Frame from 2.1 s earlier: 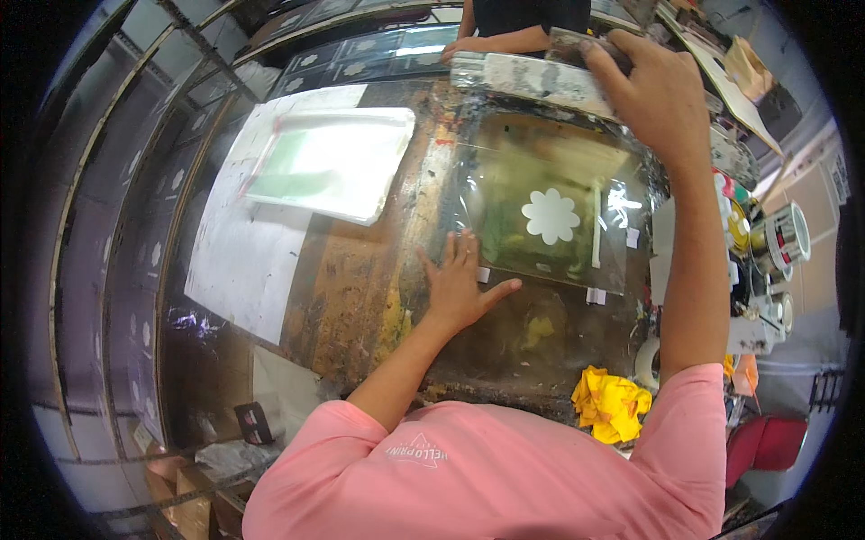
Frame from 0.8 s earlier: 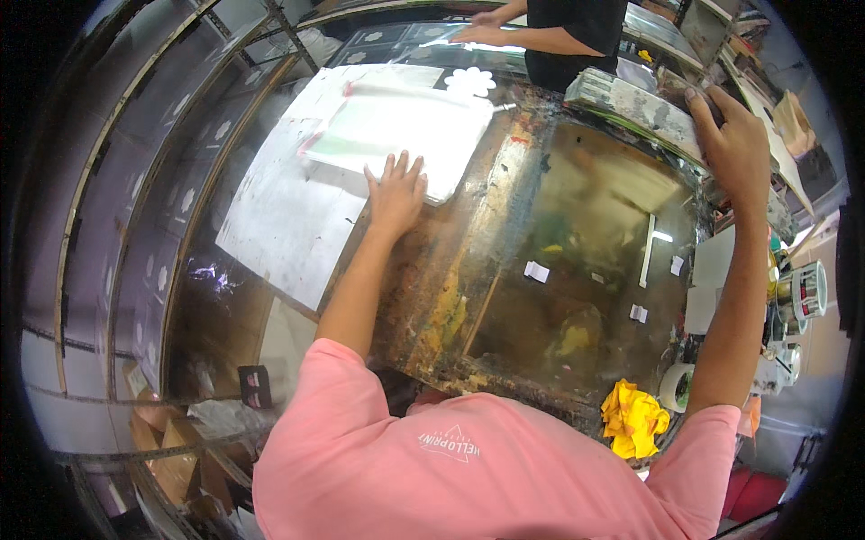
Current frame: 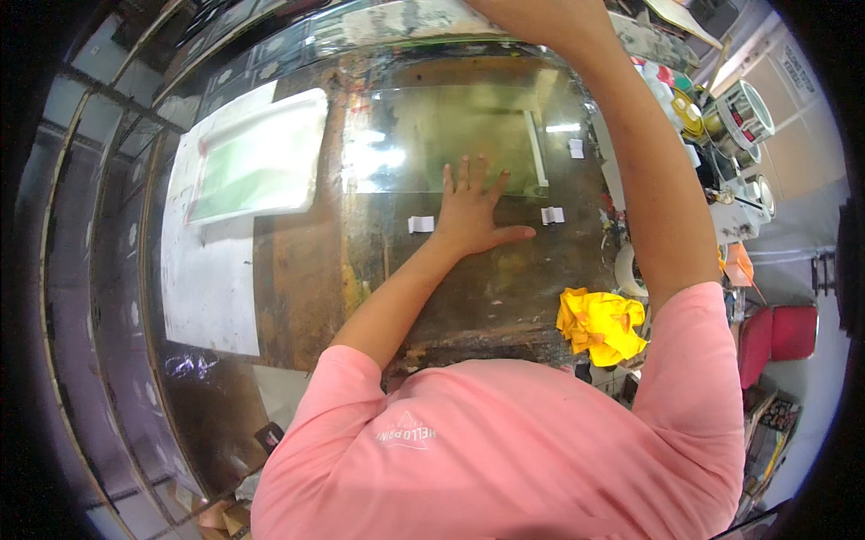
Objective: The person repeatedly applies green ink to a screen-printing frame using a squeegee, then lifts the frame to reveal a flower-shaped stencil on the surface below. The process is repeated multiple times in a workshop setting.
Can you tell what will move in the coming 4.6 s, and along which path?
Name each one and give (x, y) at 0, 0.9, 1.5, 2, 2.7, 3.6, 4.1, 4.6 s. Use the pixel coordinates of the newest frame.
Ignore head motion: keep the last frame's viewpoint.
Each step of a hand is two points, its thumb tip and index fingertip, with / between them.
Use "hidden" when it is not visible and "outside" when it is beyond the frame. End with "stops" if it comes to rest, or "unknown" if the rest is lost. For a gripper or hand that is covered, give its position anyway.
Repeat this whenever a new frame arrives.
screen-printing frame: (473, 27) (473, 25) (484, 129) (481, 130) (481, 123) (463, 21) (453, 19) (459, 24)
wooden squeegee: hidden hidden (479, 205) (464, 100) (483, 164) outside outside outside
clear plastic sheet: (446, 142) (478, 156) hidden hidden hidden (484, 150) (420, 127) (318, 109)
left hand: (529, 236)/(502, 170) (552, 241)/(531, 187) (454, 240)/(397, 196) (453, 250)/(396, 198) (453, 243)/(394, 194) (463, 229)/(402, 188) (332, 160)/(312, 139) (273, 171)/(246, 157)
right hand: outside outside (483, 214)/(499, 200) (462, 112)/(475, 100) (483, 175)/(499, 158) outside outside outside

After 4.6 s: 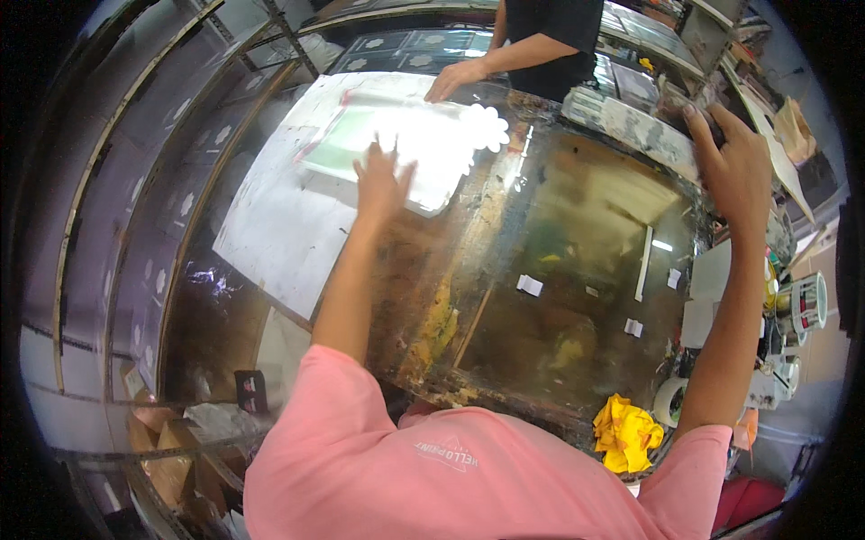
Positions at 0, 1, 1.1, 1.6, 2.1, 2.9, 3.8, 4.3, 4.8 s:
screen-printing frame: (655, 142) (672, 143) (672, 148) (675, 155) (668, 149) (642, 214) (609, 225) (611, 225) (634, 228)
wooden squeegee: (687, 112) hidden hidden hidden hidden (637, 206) (608, 168) (606, 194) (605, 264)
clear plastic sheet: hidden (553, 224) (568, 227) (599, 246) (595, 245) (598, 266) hidden hidden hidden
left hand: (411, 161)/(390, 133) (583, 333)/(584, 265) (596, 345)/(603, 274) (618, 363)/(630, 295) (618, 364)/(636, 308) (581, 244)/(546, 190) (537, 319)/(513, 247) (538, 314)/(512, 246) (556, 275)/(521, 221)
right hand: (690, 108)/(708, 119) (687, 104)/(709, 131) (687, 98)/(705, 121) (691, 82)/(699, 85) (686, 91)/(700, 106) (638, 206)/(665, 184) (607, 176)/(619, 173) (604, 205)/(616, 200) (606, 272)/(626, 263)

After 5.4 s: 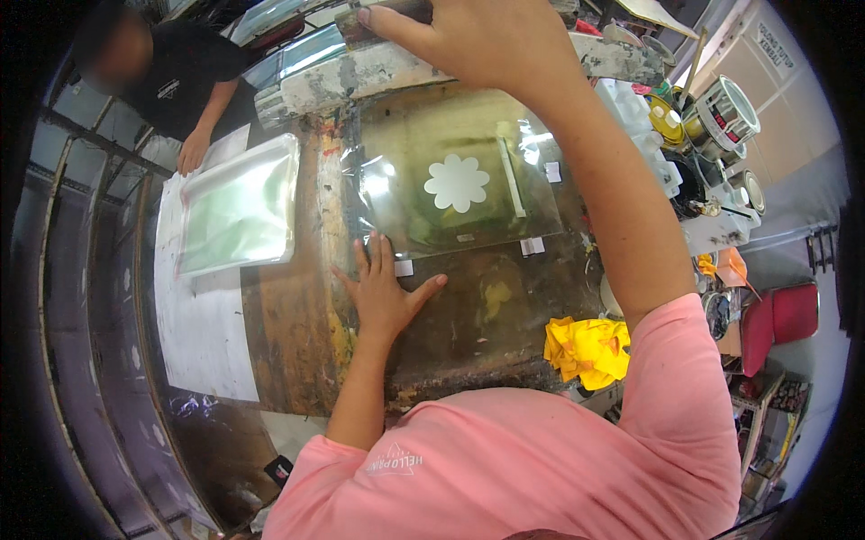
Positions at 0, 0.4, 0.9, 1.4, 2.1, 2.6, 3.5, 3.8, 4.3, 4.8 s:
screen-printing frame: (439, 65) (443, 59) (421, 72) (419, 60) (426, 64) (440, 63) (424, 71) (435, 66) (437, 150) (453, 167)
wooden squeegee: (385, 20) (388, 12) (406, 23) (416, 15) (405, 19) hidden hidden hidden (433, 148) (454, 249)
clear plastic sheet: (456, 184) (422, 178) (102, 303) (102, 303) (102, 303) (102, 303) hidden hidden hidden hidden
clear plastic sheet: hidden hidden hidden (246, 207) (238, 208) (428, 182) (455, 189) (452, 187) (451, 194) (451, 194)
left hand: (433, 274)/(379, 234) (344, 200)/(322, 183) (216, 259)/(187, 268) (278, 243)/(258, 226) (267, 206)/(267, 208) (520, 275)/(492, 205) (542, 282)/(513, 218) (541, 281)/(515, 221) (390, 218)/(354, 174) (433, 288)/(376, 239)
right hand: (376, 16)/(441, 17) (376, 8)/(445, 10) (390, 31)/(447, 9) (395, 15)/(455, 13) (386, 28)/(441, 12) (370, 21)/(446, 19) (368, 5)/(446, 4) (373, 17)/(442, 14) (429, 153)/(453, 104) (459, 258)/(466, 237)

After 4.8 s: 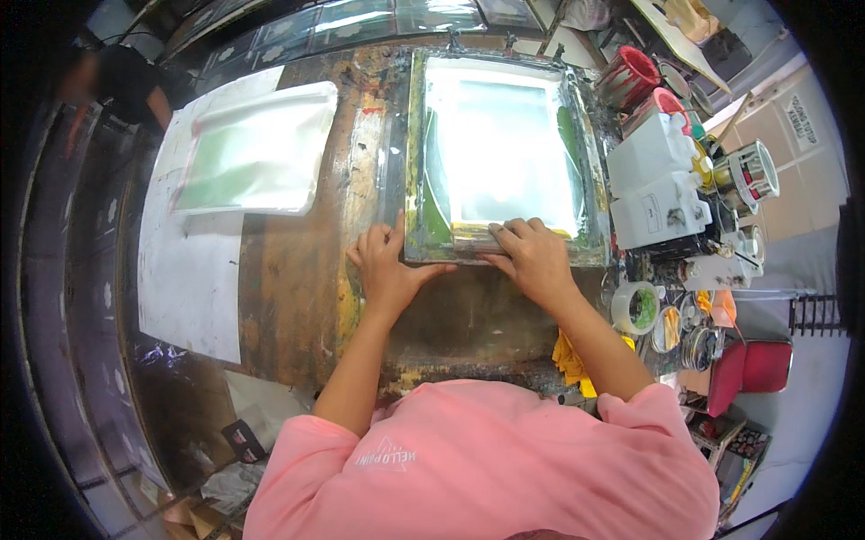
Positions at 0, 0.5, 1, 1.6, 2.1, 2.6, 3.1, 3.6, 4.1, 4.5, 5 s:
screen-printing frame: (500, 155) (502, 155) (502, 154) (544, 130) (555, 59) (545, 46) (526, 44) (533, 50) (523, 25) (538, 28) (543, 48)
wooden squeegee: (484, 236) (482, 70) (490, 189) (513, 88) (506, 36) outside outside outside outside outside hidden
clear plastic sheet: (490, 182) (490, 182) (490, 182) (490, 182) (500, 171) (356, 123) (158, 156) (158, 156) (158, 156) (158, 156) hidden
clear plastic sheet: hidden hidden hidden hidden hidden hidden hidden (255, 154) (256, 153) (254, 153) (438, 174)
left hand: (451, 271)/(404, 210) (451, 277)/(400, 212) (447, 267)/(396, 209) (452, 205)/(381, 146) (467, 232)/(420, 184) (272, 176)/(252, 159) (267, 194)/(227, 181) (296, 189)/(283, 170) (278, 182)/(270, 175) (262, 162)/(268, 154) (516, 263)/(500, 194)
right hand: (487, 247)/(499, 227) (483, 83)/(492, 75) (488, 200)/(507, 187) (512, 91)/(545, 86) outside outside/(525, 3) outside outside outside outside/(578, 5) outside/(551, 1)

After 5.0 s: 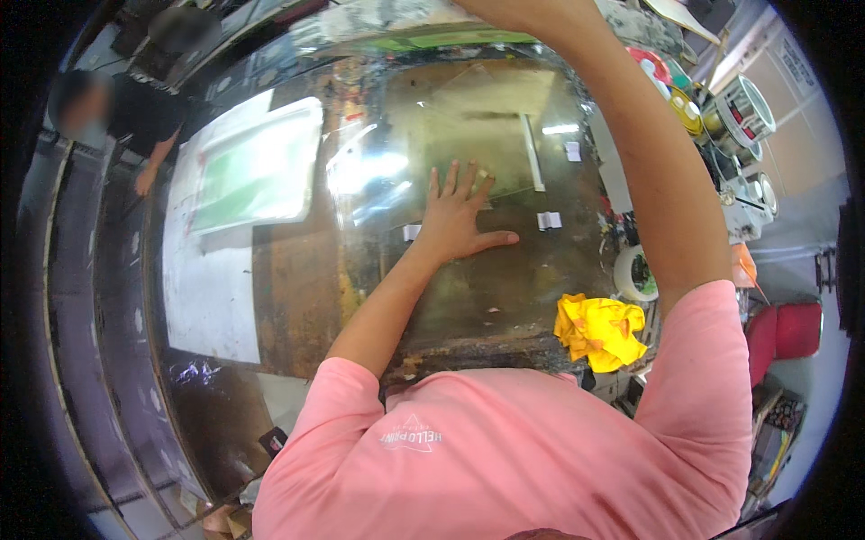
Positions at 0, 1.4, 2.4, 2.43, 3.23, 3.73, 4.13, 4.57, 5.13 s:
screen-printing frame: (466, 24) (455, 33) (475, 140) (475, 140) (485, 130) (513, 48) outside (438, 18) (444, 8)
wooden squeegee: hidden hidden (458, 112) (457, 102) (466, 202) (425, 9) outside outside outside
clear plastic sheet: (422, 165) (456, 169) hidden hidden hidden (517, 133) (521, 90) (296, 143) (145, 197)
left hand: (510, 241)/(487, 176) (535, 242)/(529, 187) (447, 267)/(392, 211) (447, 266)/(390, 210) (437, 239)/(386, 197) (441, 234)/(391, 194) (439, 184)/(409, 156) (272, 193)/(256, 178) (271, 208)/(237, 193)
right hand: outside outside (465, 131)/(473, 117) (461, 115)/(471, 103) (470, 208)/(486, 183) (416, 14)/(460, 8) outside outside outside

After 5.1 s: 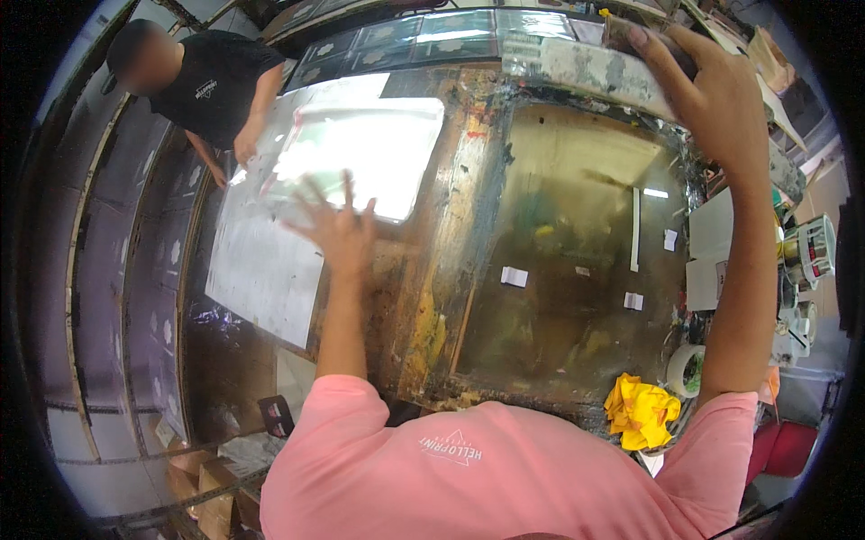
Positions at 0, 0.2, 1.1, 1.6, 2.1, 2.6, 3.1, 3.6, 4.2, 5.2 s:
screen-printing frame: (635, 84) (639, 86) (638, 106) (614, 106) (627, 118) (625, 117) (631, 119) (630, 125) (610, 193) (595, 199)
wooden squeegee: (641, 40) (637, 41) hidden hidden hidden hidden hidden hidden (601, 195) (575, 108)
clear plastic sheet: hidden (356, 154) (568, 210) (578, 224) (583, 230) (584, 229) (581, 230) (572, 223) (587, 268) hidden
left hand: (365, 198)/(333, 172) (389, 195)/(375, 174) (621, 314)/(613, 241) (636, 337)/(634, 263) (636, 329)/(624, 255) (635, 331)/(624, 258) (636, 327)/(624, 259) (634, 328)/(625, 264) (551, 243)/(510, 193) (528, 312)/(487, 241)
right hand: (638, 35)/(662, 47) (636, 40)/(662, 52) (627, 31)/(666, 62) (625, 12)/(673, 54) (628, 32)/(664, 55) (624, 23)/(665, 57) (626, 37)/(664, 58) (626, 48)/(667, 77) (602, 207)/(625, 185) (573, 118)/(587, 112)

